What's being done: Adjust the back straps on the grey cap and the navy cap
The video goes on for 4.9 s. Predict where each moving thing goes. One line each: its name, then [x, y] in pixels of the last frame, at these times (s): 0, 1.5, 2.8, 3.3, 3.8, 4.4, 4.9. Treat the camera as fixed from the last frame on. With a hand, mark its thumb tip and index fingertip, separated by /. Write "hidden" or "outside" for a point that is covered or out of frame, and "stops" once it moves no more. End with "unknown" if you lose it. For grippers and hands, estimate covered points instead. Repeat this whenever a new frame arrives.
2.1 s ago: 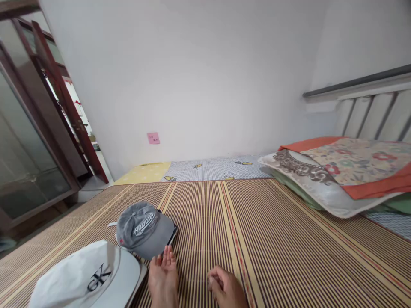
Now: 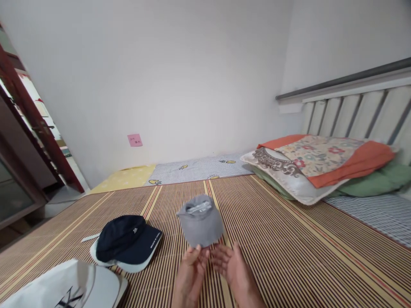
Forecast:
grey baseball cap: [200, 221] [219, 275] [218, 271] [216, 265] [215, 264] [218, 264] [219, 267]
left hand: [203, 246]/[198, 243] [196, 248]/[196, 248] [191, 279]/[196, 281] [197, 281]/[199, 268] [202, 271]/[201, 275] [204, 254]/[204, 258] [204, 258]/[206, 262]
right hand: [235, 236]/[216, 247] [235, 257]/[230, 253] [222, 261]/[239, 284] [226, 248]/[231, 258] [217, 261]/[216, 266] [220, 238]/[214, 232] [217, 245]/[216, 251]

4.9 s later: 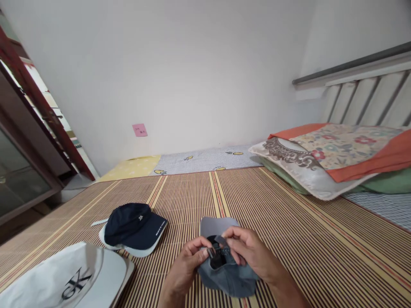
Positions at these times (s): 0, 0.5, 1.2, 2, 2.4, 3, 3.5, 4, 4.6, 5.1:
left hand: [209, 250]/[210, 254] [210, 249]/[210, 254] [211, 248]/[210, 250] [210, 247]/[210, 251] [209, 248]/[209, 254] [212, 245]/[211, 251] [214, 245]/[214, 246] [216, 247]/[218, 254] [216, 251]/[219, 257] [216, 253]/[218, 261]
right hand: [223, 237]/[222, 243] [218, 240]/[220, 246] [213, 246]/[221, 253] [214, 252]/[215, 252] [217, 255]/[216, 254] [218, 246]/[214, 245] [217, 243]/[219, 244] stops

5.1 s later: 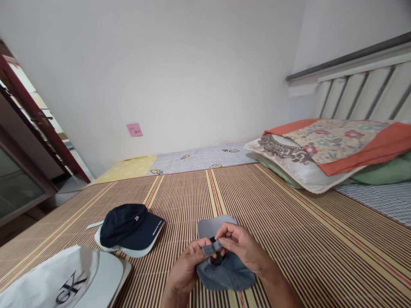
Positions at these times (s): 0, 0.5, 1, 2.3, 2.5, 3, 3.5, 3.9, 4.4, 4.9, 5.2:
left hand: [211, 249]/[214, 257] [210, 249]/[212, 257] [212, 249]/[213, 257] [216, 248]/[207, 252] [214, 243]/[208, 250] [215, 241]/[210, 249] [212, 239]/[209, 248] [210, 237]/[208, 249] [211, 242]/[212, 248] stops
right hand: [215, 240]/[217, 241] [214, 242]/[215, 241] [212, 247]/[205, 246] [214, 243]/[217, 250] [217, 240]/[220, 247] [220, 241]/[220, 244] [216, 240]/[216, 244] [217, 243]/[214, 245] [220, 244]/[215, 247] [221, 238]/[215, 242] [221, 239]/[217, 243]

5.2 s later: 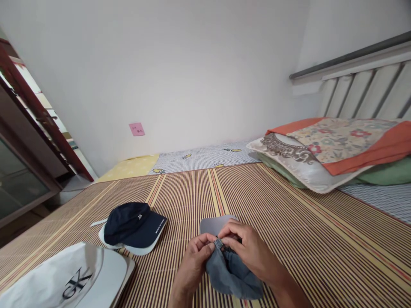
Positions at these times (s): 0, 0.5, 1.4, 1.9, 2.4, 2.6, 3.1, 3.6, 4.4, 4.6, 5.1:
left hand: [216, 243]/[217, 246] [217, 243]/[218, 246] [216, 238]/[218, 240] [213, 240]/[214, 245] [212, 241]/[216, 250] [219, 249]/[217, 241] [222, 244]/[218, 240] [220, 246]/[217, 240] [211, 255]/[213, 255] [208, 249]/[210, 254] [209, 244]/[205, 257]
right hand: [224, 238]/[220, 242] [224, 236]/[222, 242] [218, 238]/[217, 246] [222, 226]/[215, 234] [218, 239]/[224, 252] [219, 237]/[228, 251] [222, 235]/[229, 250] [226, 237]/[233, 248] [243, 233]/[244, 241] [242, 232]/[242, 240] [239, 233]/[240, 241]

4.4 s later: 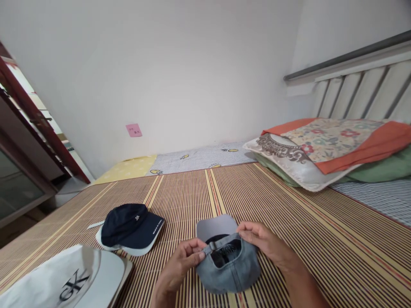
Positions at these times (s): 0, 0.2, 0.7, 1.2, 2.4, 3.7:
grey baseball cap: [225, 256] [223, 253] [221, 253] [221, 261] [218, 257] [231, 264]
left hand: [206, 253]/[209, 253] [204, 248]/[206, 252] [204, 243]/[202, 255] [203, 247]/[199, 256] [197, 253]/[196, 260] [194, 238]/[202, 246]
right hand: [237, 231]/[238, 239] [236, 230]/[237, 238] [234, 231]/[236, 239] [234, 249]/[231, 250] [237, 264]/[236, 261] [261, 230]/[245, 219]

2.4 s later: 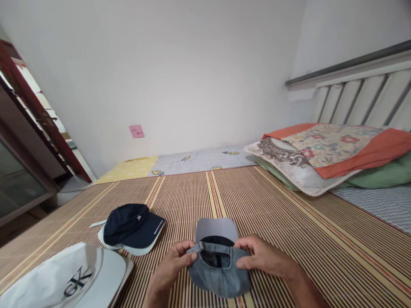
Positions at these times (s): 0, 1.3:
grey baseball cap: [218, 258] [231, 265]
left hand: [198, 254]/[196, 261] [195, 239]/[203, 247]
right hand: [236, 266]/[236, 263] [261, 233]/[245, 222]

